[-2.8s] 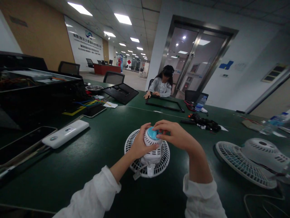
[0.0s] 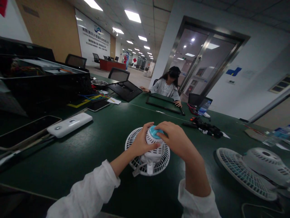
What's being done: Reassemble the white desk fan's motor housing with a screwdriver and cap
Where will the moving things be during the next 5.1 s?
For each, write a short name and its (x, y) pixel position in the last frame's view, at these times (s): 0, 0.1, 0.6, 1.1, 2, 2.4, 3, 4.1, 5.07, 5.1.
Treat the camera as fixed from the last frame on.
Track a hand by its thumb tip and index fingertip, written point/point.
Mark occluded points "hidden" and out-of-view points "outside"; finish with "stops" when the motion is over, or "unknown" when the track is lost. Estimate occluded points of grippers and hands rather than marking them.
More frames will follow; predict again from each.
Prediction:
left hand: (160, 145)/(154, 124) (160, 145)/(154, 124) (160, 145)/(154, 124) (160, 144)/(155, 124) (160, 145)/(154, 124) (160, 145)/(154, 124) (161, 145)/(154, 124) (161, 145)/(154, 124) (145, 130)/(143, 124) (142, 128)/(139, 124)
right hand: (158, 133)/(154, 131) (157, 130)/(154, 130) (164, 129)/(158, 124) (155, 129)/(155, 129) (155, 128)/(157, 131) (163, 133)/(154, 130) (157, 138)/(155, 135) (158, 132)/(156, 132) (163, 133)/(155, 132) (164, 133)/(155, 131)

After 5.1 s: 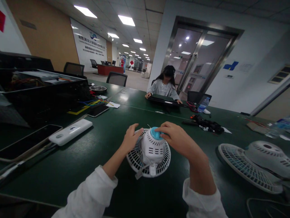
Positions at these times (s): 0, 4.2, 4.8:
round turquoise knob cap: (157, 133) hidden (191, 154)
left hand: (141, 130)/(139, 126) (138, 140)/(134, 122) (146, 140)/(143, 123)

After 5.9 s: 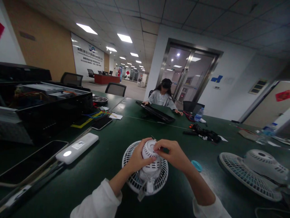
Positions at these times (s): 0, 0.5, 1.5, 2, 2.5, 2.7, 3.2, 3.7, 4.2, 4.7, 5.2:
small purple-handled screwdriver: (159, 143) (159, 143) (159, 143) (159, 143) (159, 143) (159, 143) (169, 129) (177, 133) (165, 137) (164, 137) (162, 138)
right hand: (156, 151)/(154, 153) (159, 151)/(152, 153) (168, 139)/(164, 139) unknown

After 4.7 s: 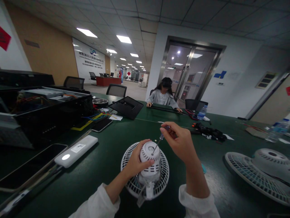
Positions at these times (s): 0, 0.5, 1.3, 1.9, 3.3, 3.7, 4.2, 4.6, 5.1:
right hand: (161, 129)/(161, 128) (158, 133)/(154, 125) (160, 132)/(158, 129) (160, 133)/(157, 128) (157, 137)/(151, 126) (160, 137)/(153, 122) (160, 138)/(151, 125) (160, 137)/(151, 125) (163, 135)/(153, 124)

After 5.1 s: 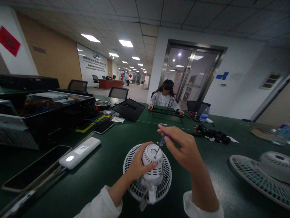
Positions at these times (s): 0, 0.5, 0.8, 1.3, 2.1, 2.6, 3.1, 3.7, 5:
small purple-handled screwdriver: (161, 144) (159, 145) (159, 150) (159, 144) (158, 143) (159, 143) (159, 144) (160, 144) (159, 146)
right hand: (165, 137)/(155, 127) (161, 138)/(153, 128) (160, 135)/(153, 130) (156, 137)/(153, 128) (157, 135)/(153, 127) (158, 134)/(156, 130) (162, 133)/(155, 126) (162, 135)/(156, 127) (157, 134)/(154, 127)

